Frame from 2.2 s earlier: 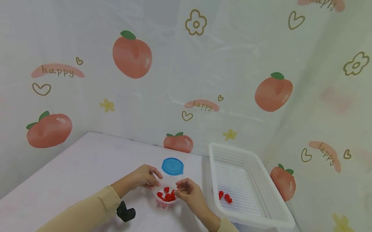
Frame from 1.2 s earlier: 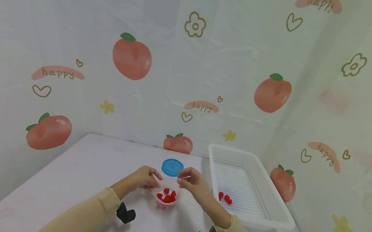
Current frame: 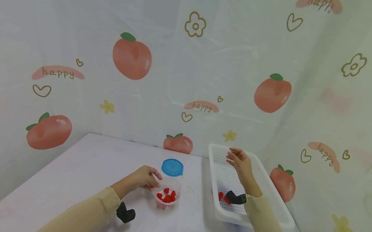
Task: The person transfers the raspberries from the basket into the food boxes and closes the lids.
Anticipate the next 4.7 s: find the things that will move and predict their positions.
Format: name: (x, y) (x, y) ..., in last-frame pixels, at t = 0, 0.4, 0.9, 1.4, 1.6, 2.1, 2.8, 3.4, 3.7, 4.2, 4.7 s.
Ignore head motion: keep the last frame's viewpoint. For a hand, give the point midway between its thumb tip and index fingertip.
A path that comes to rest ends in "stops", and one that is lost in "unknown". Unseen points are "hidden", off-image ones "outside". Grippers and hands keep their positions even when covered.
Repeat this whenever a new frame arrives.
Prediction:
red raspberry: (221, 194) (221, 194) (221, 194) (221, 194) (221, 194) (221, 195) (223, 177) (224, 163) (228, 155) (224, 150) (211, 155)
right hand: (229, 152) (226, 160) (216, 175) (216, 188) (215, 190) (215, 194) (216, 190) (221, 165) (227, 156) (225, 150) (210, 157)

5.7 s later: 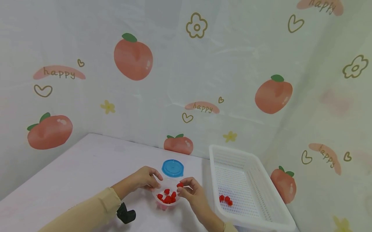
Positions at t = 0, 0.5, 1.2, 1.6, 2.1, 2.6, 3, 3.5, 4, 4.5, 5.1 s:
red raspberry: (180, 186) (178, 188) (177, 190) (175, 190) (170, 192) stops
right hand: (177, 185) (174, 189) (172, 191) (173, 191) (172, 192) (172, 189) (182, 177) (221, 152) (235, 158) (228, 171) (225, 193)

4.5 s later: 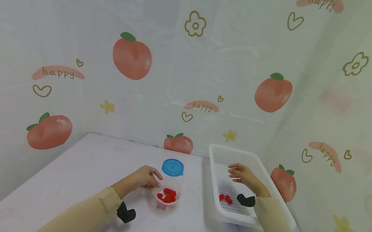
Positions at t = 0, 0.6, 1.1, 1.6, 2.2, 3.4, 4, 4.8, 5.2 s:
red raspberry: (227, 198) (227, 198) (227, 198) (227, 189) (228, 161) (206, 161) (187, 173) (179, 185) (178, 186)
right hand: (228, 170) (225, 192) (227, 201) (226, 192) (227, 163) (203, 164) (184, 174) (175, 185) (174, 187)

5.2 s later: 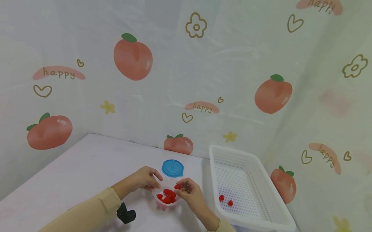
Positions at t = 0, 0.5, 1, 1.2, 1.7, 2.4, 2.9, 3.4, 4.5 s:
red raspberry: (178, 187) (172, 196) (172, 196) (172, 196) hidden hidden hidden hidden hidden
right hand: (174, 188) (172, 189) (172, 189) (172, 188) (176, 181) (221, 151) (232, 156) (228, 170) (222, 199)

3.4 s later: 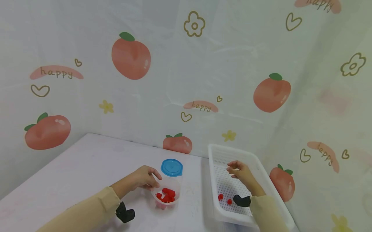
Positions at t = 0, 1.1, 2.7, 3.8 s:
red raspberry: (221, 197) (221, 197) (236, 153) (201, 164)
right hand: (227, 169) (221, 198) (234, 154) (198, 164)

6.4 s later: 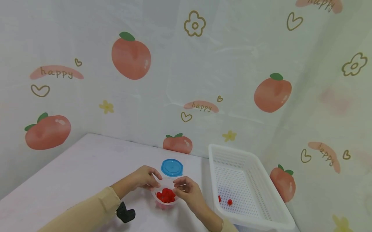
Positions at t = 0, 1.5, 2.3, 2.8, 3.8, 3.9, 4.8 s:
red raspberry: (230, 202) (230, 202) (230, 202) (230, 203) (228, 194) (227, 190) (229, 160)
right hand: (171, 186) (232, 161) (224, 190) (228, 202) (227, 198) (226, 194) (226, 163)

